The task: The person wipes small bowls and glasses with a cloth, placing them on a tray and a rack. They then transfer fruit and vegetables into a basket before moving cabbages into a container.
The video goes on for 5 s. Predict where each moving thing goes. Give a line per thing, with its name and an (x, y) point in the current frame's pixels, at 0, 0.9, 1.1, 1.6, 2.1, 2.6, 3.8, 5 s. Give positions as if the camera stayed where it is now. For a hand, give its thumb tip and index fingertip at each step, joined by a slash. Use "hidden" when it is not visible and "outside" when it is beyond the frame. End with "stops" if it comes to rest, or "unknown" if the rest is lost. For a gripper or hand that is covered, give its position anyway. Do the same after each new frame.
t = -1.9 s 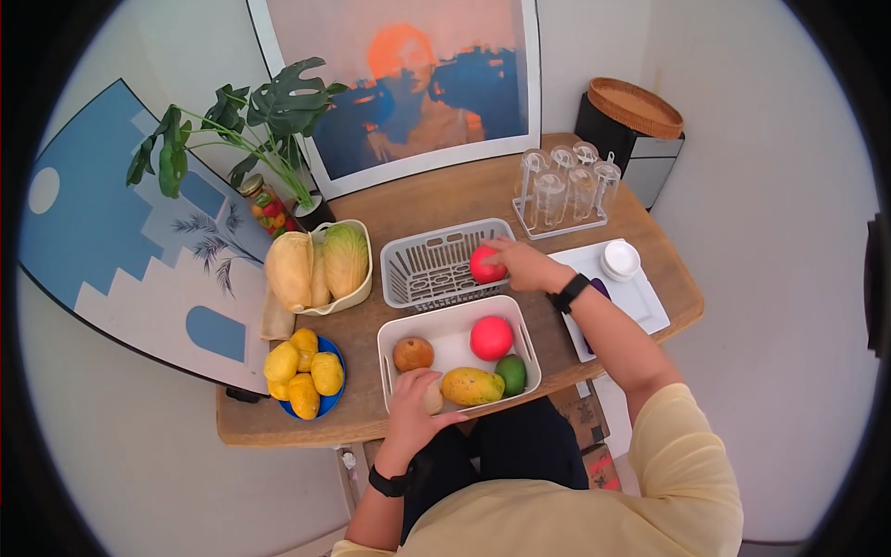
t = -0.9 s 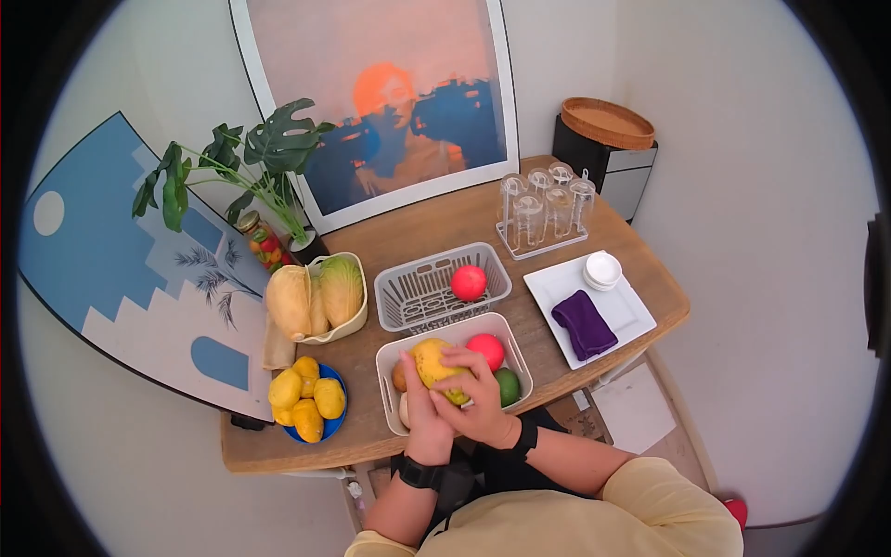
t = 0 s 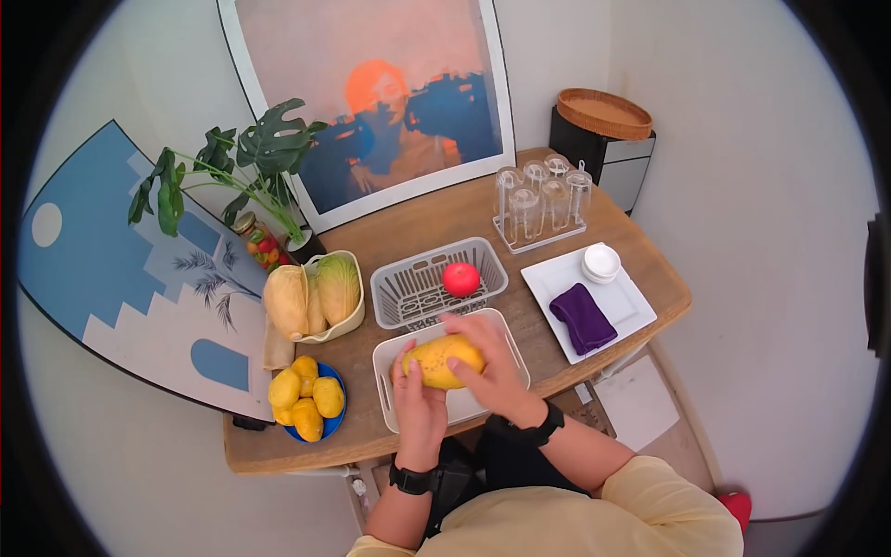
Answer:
yellow-green papaya: (444, 362) (459, 365) (442, 382) (459, 359) (450, 375) (414, 298) (418, 306) (418, 306)
red apple: (480, 346) (480, 346) (480, 346) (480, 346) (480, 346) (480, 346) (440, 358) (453, 374)
left hand: (412, 362)/(410, 340) (425, 357)/(459, 348) (408, 361)/(438, 346) (422, 370)/(437, 347) (423, 378)/(415, 356) (403, 396)/(403, 389) (407, 363)/(412, 339) (420, 366)/(441, 352)
right hand: (451, 359)/(451, 323) (466, 351)/(462, 325) (442, 390)/(428, 354) (451, 358)/(453, 317) (459, 381)/(451, 338) (421, 306)/(417, 284) (433, 373)/(431, 319) (452, 370)/(448, 346)

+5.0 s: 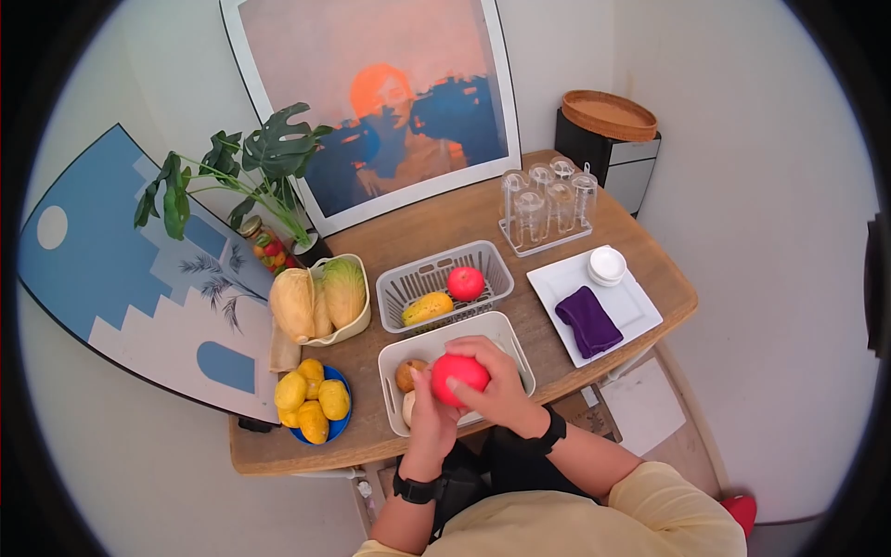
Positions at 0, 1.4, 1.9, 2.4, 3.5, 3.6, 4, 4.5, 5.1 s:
red apple: (458, 377) (434, 298) (397, 288) stops
brown pear: (409, 375) (409, 375) (409, 375) (401, 381) (456, 373) (454, 380) (457, 371) (465, 371) (464, 380)
left hand: (424, 370)/(446, 356) (419, 389)/(410, 376) (399, 399)/(398, 393) (389, 397)/(388, 393) (407, 374)/(431, 353) (409, 376)/(433, 356) (426, 372)/(439, 352) (432, 372)/(449, 350) (437, 380)/(435, 351)
right hand: (457, 374)/(453, 350) (431, 318)/(429, 284) (401, 301)/(398, 276) (400, 379)/(395, 365) (456, 374)/(458, 339) (456, 375)/(455, 345) (457, 374)/(455, 347) (483, 360)/(465, 340) (472, 387)/(465, 343)

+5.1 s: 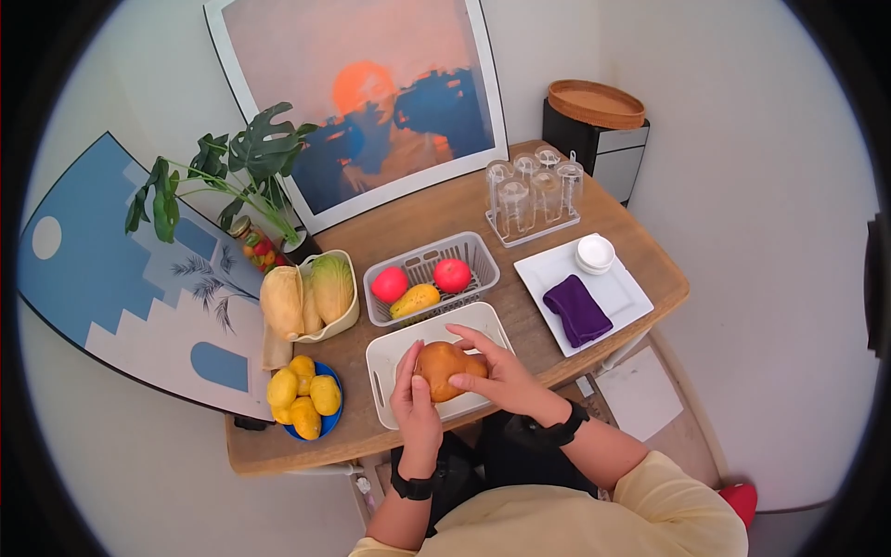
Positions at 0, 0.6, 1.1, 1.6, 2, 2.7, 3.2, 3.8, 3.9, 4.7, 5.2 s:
brown pear: (447, 370) (422, 266) stops
cream round root vegetable: (404, 401) (404, 401) (404, 401) (396, 375) (422, 365) (444, 373) (456, 367) (447, 370) (446, 378) (456, 274) (463, 278)
left hand: (419, 371)/(417, 342) (370, 389)/(373, 379) (356, 392)/(359, 385) (360, 386)/(366, 375) (395, 361)/(424, 343) (402, 360)/(435, 345) (405, 370)/(421, 341) (406, 363)/(423, 344) (410, 365)/(421, 348) (410, 380)/(414, 378) (414, 379)/(419, 379)
right hand: (454, 378)/(447, 334) (421, 281)/(425, 250) (392, 310)/(403, 291) (408, 408)/(398, 366) (420, 393)/(409, 356) (442, 384)/(433, 342) (454, 354)/(448, 339) (444, 384)/(440, 339) (441, 401)/(432, 346) (461, 287)/(447, 255) (460, 290)/(458, 260)

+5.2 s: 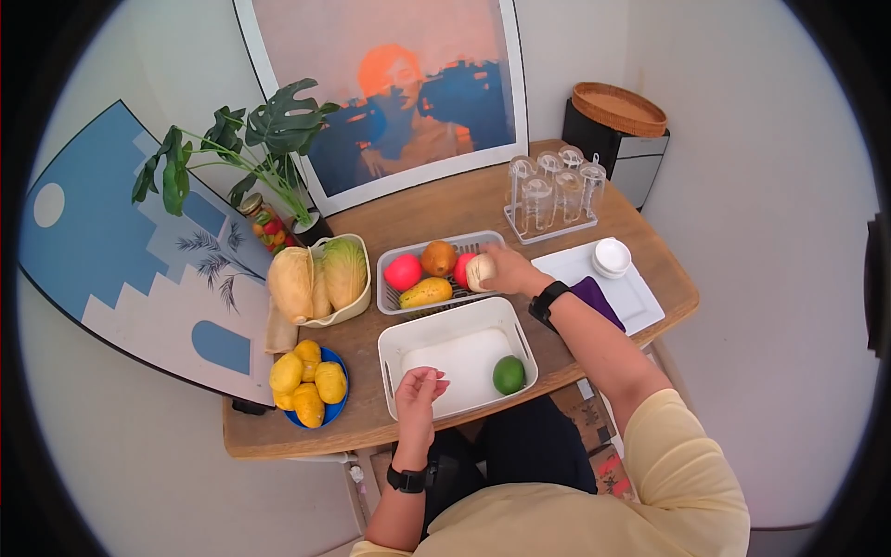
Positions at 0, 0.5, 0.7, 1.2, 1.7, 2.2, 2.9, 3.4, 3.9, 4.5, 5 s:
green avocado: (508, 375) (503, 383) (471, 361) (473, 361) (464, 355) (458, 365) (479, 331) (469, 239) (496, 238) stops
gray slotted basket: (443, 273) (443, 273) (443, 273) (443, 273) (443, 273) (443, 273) (443, 273) (443, 273) (443, 273) (452, 253) (468, 229)
left hand: (430, 372)/(435, 372) (438, 370)/(442, 369) (427, 362)/(435, 357) (456, 365)/(466, 346) (443, 358)/(444, 328) (437, 363)/(438, 339) (444, 381)/(437, 355) (457, 400)/(451, 386) (407, 388)/(393, 371) (395, 391)/(382, 361) (394, 392)/(380, 362)
right hand: (479, 283)/(479, 253) (517, 386)/(506, 372) (488, 377)/(478, 348) (463, 347)/(454, 328) (466, 355)/(465, 323) (470, 363)/(454, 337) (483, 353)/(471, 302) (479, 249)/(466, 229) (513, 253)/(518, 241) (499, 274)/(495, 277) (489, 260)/(481, 268)

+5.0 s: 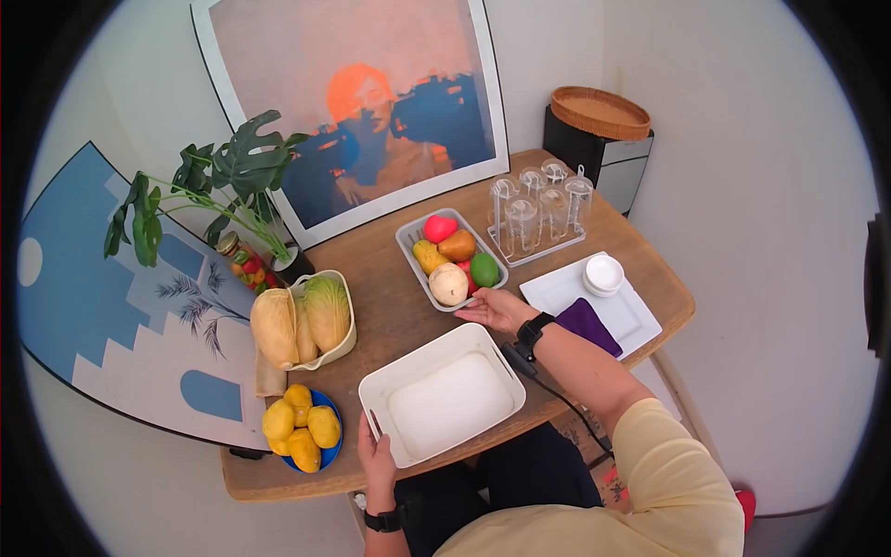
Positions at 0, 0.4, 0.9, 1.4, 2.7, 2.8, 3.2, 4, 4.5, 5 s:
blue plate: (306, 429) (306, 429) (306, 429) (306, 429) (321, 428) (346, 404) (420, 379) (354, 375) (346, 436) (343, 437)
orange-yellow mango: (303, 450) (303, 450) (303, 450) (303, 450) (308, 448) (333, 429) (424, 420) (427, 437) (411, 441) (412, 438)
yellow mango: (278, 421) (278, 421) (278, 421) (278, 421) (290, 398) (329, 374) (438, 361) (429, 377) stops
yellow mango: (297, 400) (297, 400) (297, 400) (297, 400) (328, 381) (369, 355) (482, 355) stops
yellow potato: (324, 426) (324, 426) (324, 426) (324, 426) (352, 430) (382, 415) (462, 389) (474, 405) (474, 413) (474, 413)
yellow potato: (280, 444) (280, 444) (280, 444) (280, 444) (274, 423) (298, 391) (334, 397) (416, 408) stops
left hand: (388, 436)/(371, 407) (387, 437)/(369, 407) (399, 433)/(375, 397) (395, 421)/(377, 390) (287, 460)/(276, 434) (300, 434)/(293, 404) (387, 396)/(384, 366) (325, 415)/(315, 397) (327, 462)/(321, 456) (327, 458)/(303, 454)
right hand: (475, 291)/(468, 300) (475, 283)/(463, 294) (489, 354)/(486, 334) (493, 359)/(494, 335) (419, 430)/(421, 347) (405, 440)/(399, 344) (458, 421)/(453, 358) (475, 418)/(465, 383) (423, 448)/(415, 428) (419, 454)/(408, 427)

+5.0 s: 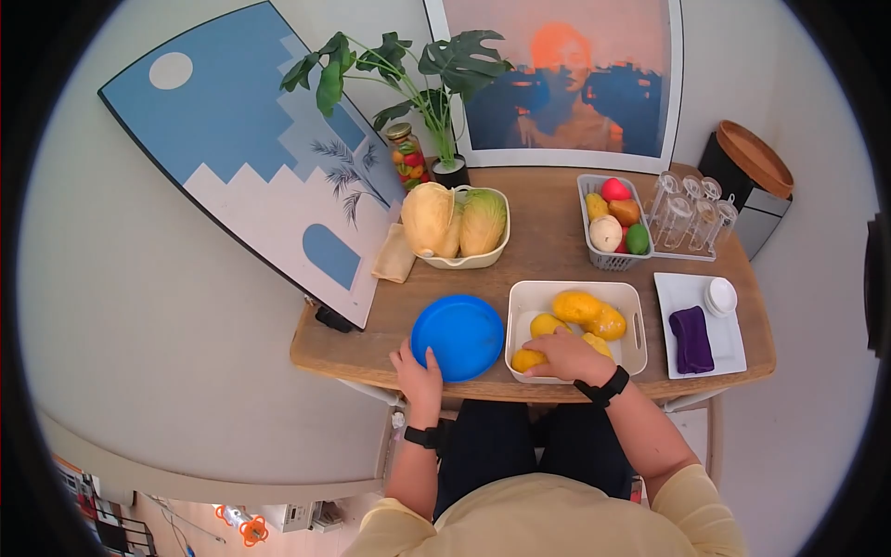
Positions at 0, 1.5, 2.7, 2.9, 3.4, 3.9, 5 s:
orange-yellow mango: (528, 359) (594, 333) (603, 324) (608, 319) (606, 316) (587, 325) (427, 335)
left hand: (430, 351)/(408, 339) (561, 313)/(580, 310) (590, 322)/(593, 312) (597, 327)/(589, 306) (578, 315)/(585, 298) (559, 316)/(567, 302) (428, 321)/(400, 307)
right hand: (529, 376)/(528, 349) (598, 314)/(608, 288) (615, 308)/(615, 292) (626, 305)/(624, 292) (610, 318)/(616, 288) (590, 342)/(601, 304) (577, 326)/(576, 290)

